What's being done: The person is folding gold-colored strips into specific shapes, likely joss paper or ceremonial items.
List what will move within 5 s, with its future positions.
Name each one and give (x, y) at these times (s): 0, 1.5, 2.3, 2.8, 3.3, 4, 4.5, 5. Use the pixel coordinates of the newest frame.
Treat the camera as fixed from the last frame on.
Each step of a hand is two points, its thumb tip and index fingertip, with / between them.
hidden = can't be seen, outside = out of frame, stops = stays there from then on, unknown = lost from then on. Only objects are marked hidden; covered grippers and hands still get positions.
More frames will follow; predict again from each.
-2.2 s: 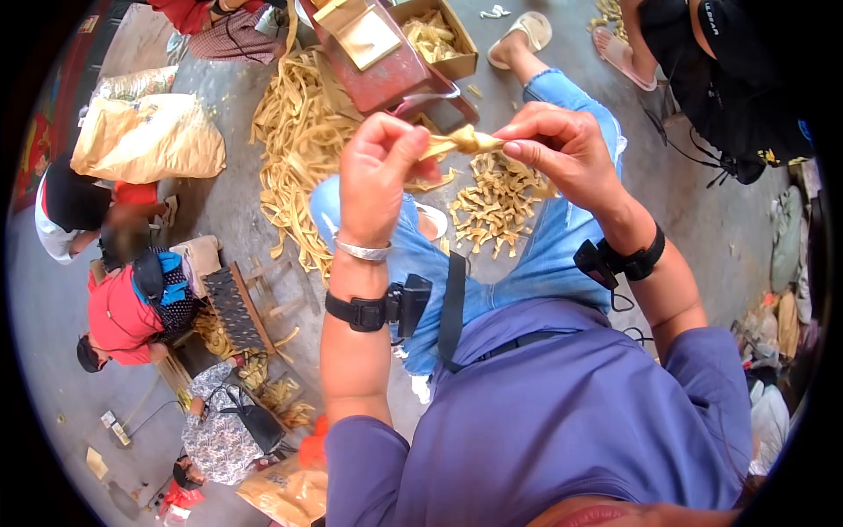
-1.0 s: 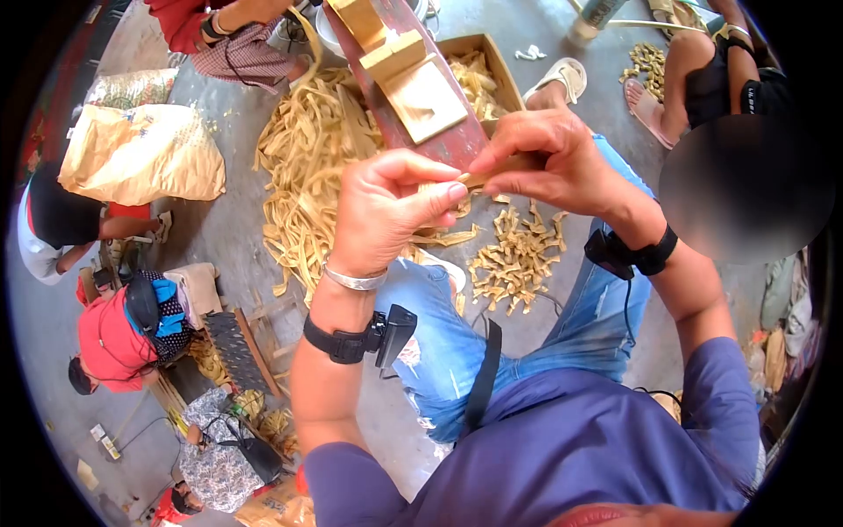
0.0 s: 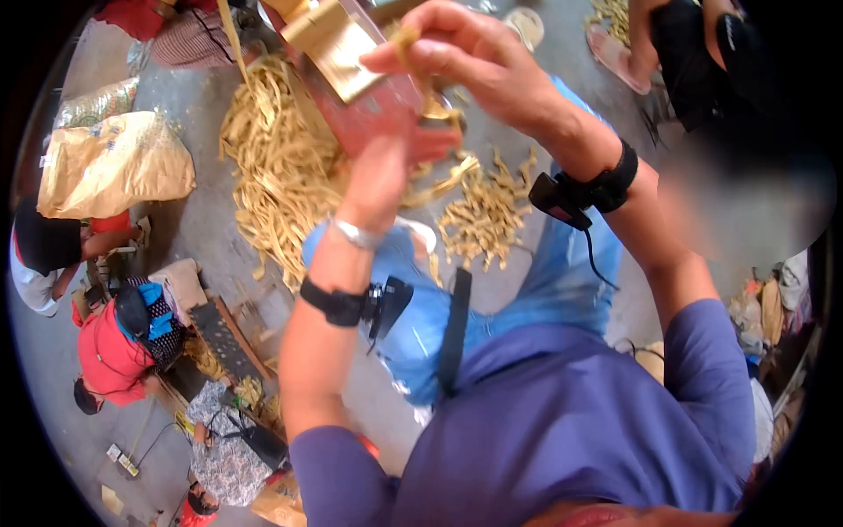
gold-colored strip: (411, 53) (513, 228) (441, 193) (347, 56) outside (559, 178) (554, 225) (536, 221)
left hand: (411, 110)/(443, 118) (486, 227)/(480, 207) (425, 208)/(423, 196) (337, 64)/(339, 74) (330, 76)/(356, 77) (547, 209)/(541, 182) (557, 236)/(566, 227) (547, 241)/(542, 222)
right hand: (410, 43)/(398, 45) (536, 241)/(513, 207) (478, 181)/(471, 177) (364, 45)/(359, 38) outside (575, 169)/(561, 153) (559, 229)/(543, 218) (554, 224)/(536, 216)

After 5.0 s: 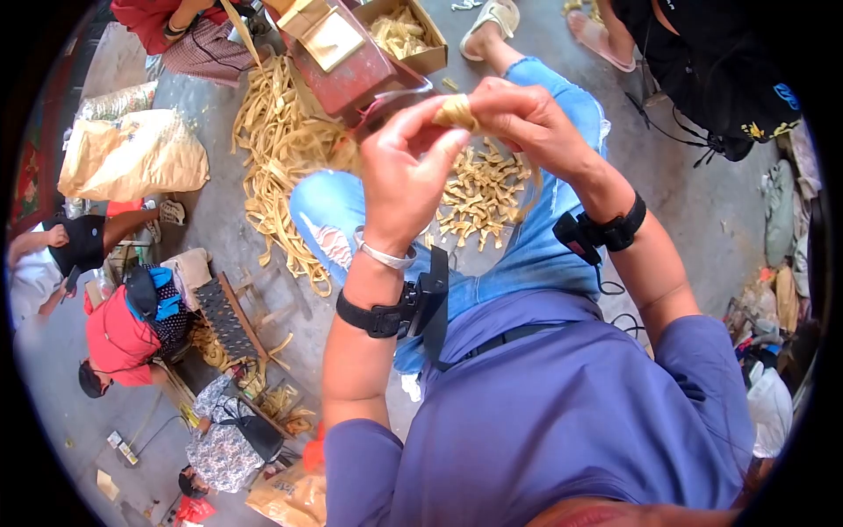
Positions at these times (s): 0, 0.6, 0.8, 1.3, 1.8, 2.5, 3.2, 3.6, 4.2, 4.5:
gold-colored strip: (457, 112) (433, 119) (422, 123) (386, 95) (330, 42) (331, 17) (442, 109) (485, 107) (508, 148) (490, 135)
left hand: (465, 122)/(459, 109) (379, 115)/(378, 109) (451, 132)/(433, 105) (372, 89)/(387, 89) (322, 52)/(324, 56) (307, 36)/(317, 42) (438, 99)/(446, 99) (480, 137)/(477, 129) (496, 150)/(493, 145) (485, 150)/(476, 128)
right hand: (479, 118)/(463, 115) (472, 122)/(468, 118) (447, 124)/(440, 116) (401, 92)/(391, 84) (346, 35)/(334, 30) (348, 7)/(349, 5) (467, 131)/(463, 123) (499, 114)/(497, 117) (512, 161)/(502, 153) (515, 152)/(485, 140)

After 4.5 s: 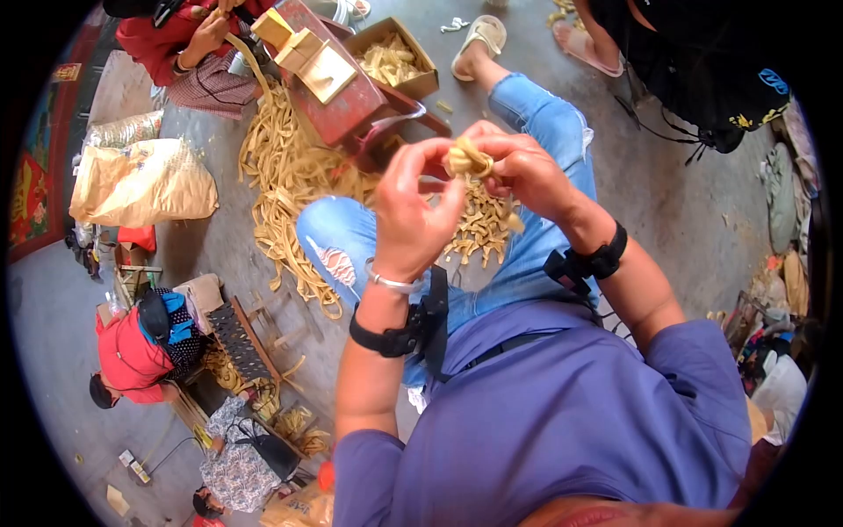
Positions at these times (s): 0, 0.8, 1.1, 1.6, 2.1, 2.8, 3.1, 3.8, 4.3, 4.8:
gold-colored strip: (468, 158) (400, 164) (382, 140) (316, 66) (340, 17) (459, 119) (461, 142) (480, 160) (478, 169) (461, 173)
left hand: (464, 173)/(454, 152) (424, 162)/(428, 162) (375, 149)/(380, 168) (306, 71)/(316, 78) (306, 84)/(336, 85) (469, 146)/(477, 147) (452, 151)/(438, 119) (465, 163)/(452, 163) (462, 171)/(460, 164) (461, 184)/(450, 185)
right hand: (491, 171)/(463, 163) (428, 160)/(419, 153) (402, 128)/(396, 122) (325, 56)/(325, 53) (343, 16)/(341, 18) (462, 115)/(460, 105) (470, 125)/(469, 126) (485, 177)/(486, 169) (484, 179)/(470, 170) (478, 188)/(465, 176)

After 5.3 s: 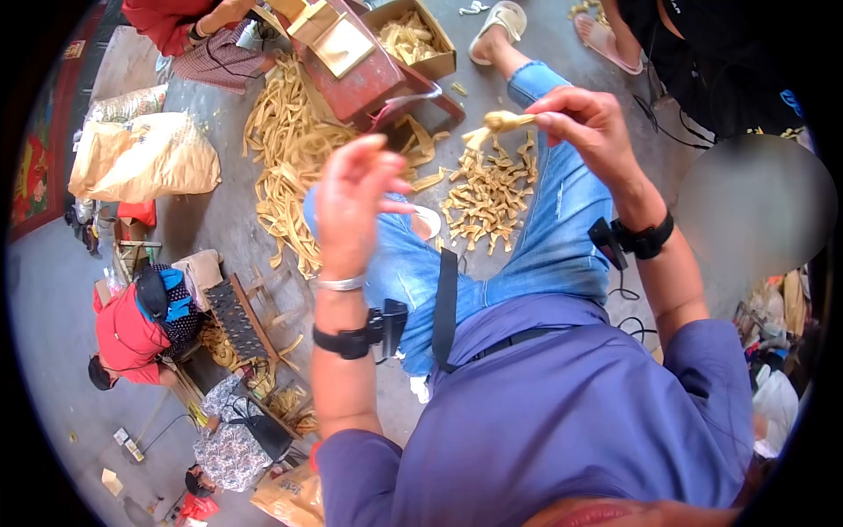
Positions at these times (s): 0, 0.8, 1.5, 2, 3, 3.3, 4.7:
gold-colored strip: (501, 123) (447, 142) (367, 72) (339, 40) hidden hidden hidden
long gold-colored strip: hidden hidden hidden hidden hidden (330, 184) (335, 315)
left hand: (390, 165)/(385, 155) (403, 154)/(418, 168) (349, 82)/(349, 81) (321, 48)/(326, 49) (344, 189)/(343, 192) (339, 185)/(340, 188) (165, 327)/(168, 324)
right hand: (538, 117)/(529, 113) (479, 146)/(466, 129) (385, 61)/(381, 56) (347, 28)/(348, 26) (449, 129)/(444, 130) (415, 154)/(412, 156) outside

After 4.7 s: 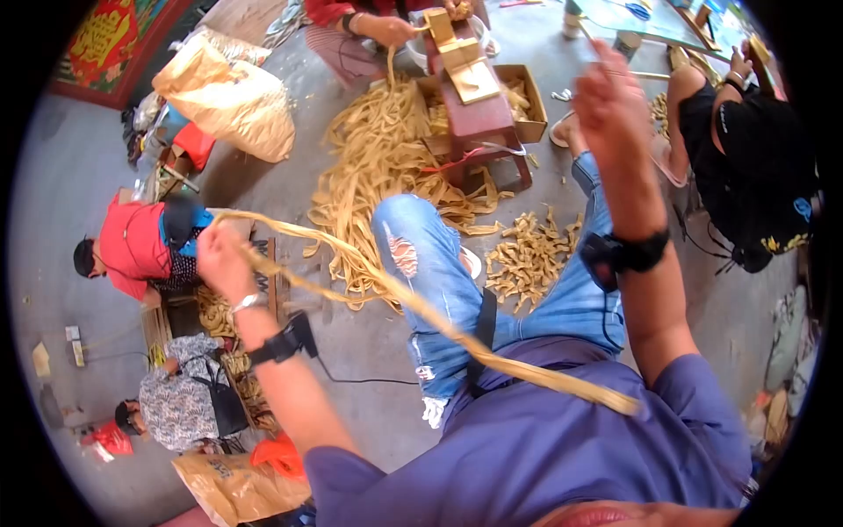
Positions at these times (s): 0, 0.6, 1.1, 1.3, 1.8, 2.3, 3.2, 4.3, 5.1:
long gold-colored strip: (395, 287) (379, 169) (481, 276) (511, 231) (444, 185) (550, 244) (533, 238) (528, 202) (549, 213)
left hand: (223, 220)/(226, 220) (305, 211)/(303, 204) (443, 168)/(456, 161) (474, 213)/(467, 174) (442, 208)/(466, 194) (535, 248)/(534, 261) (523, 238)/(518, 254) (508, 210)/(492, 186) (540, 218)/(532, 191)
right hand: (605, 51)/(587, 43) (558, 56)/(544, 55) (474, 216)/(471, 206) (498, 207)/(496, 207) (526, 226)/(523, 238) (578, 227)/(574, 228) (555, 227)/(542, 219) (550, 213)/(547, 208) (546, 211)/(550, 209)

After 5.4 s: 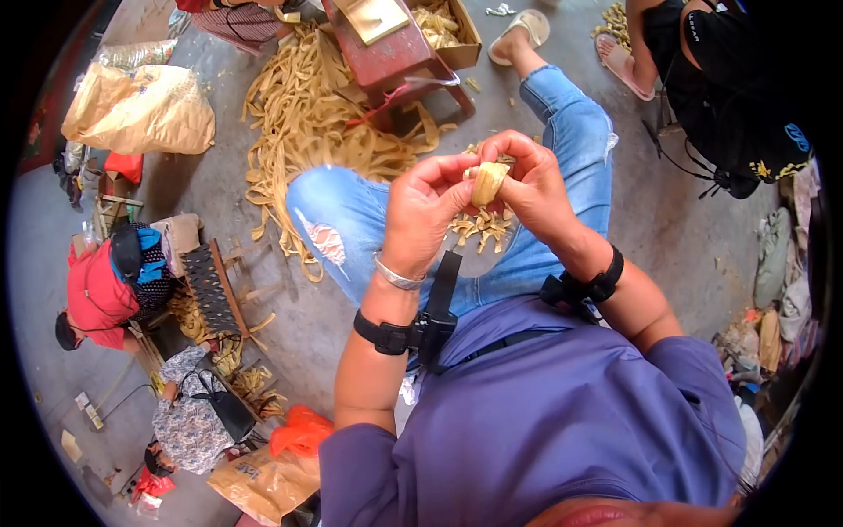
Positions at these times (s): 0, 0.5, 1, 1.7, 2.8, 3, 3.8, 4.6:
long gold-colored strip: (489, 180) (454, 165) (472, 182) (441, 164) (412, 123) (424, 102) (370, 5) (431, 11)
left hand: (475, 177)/(478, 163) (432, 153)/(427, 151) (475, 191)/(474, 156) (430, 156)/(412, 188) (387, 88)/(407, 108) (392, 70)/(384, 55) (354, 14)/(354, 15) (423, 65)/(444, 76)
right hand: (480, 173)/(484, 163) (471, 191)/(467, 164) (480, 183)/(483, 172) (471, 173)/(465, 150) (445, 139)/(445, 146) (453, 109)/(451, 122) outside (433, 6)/(427, 5)

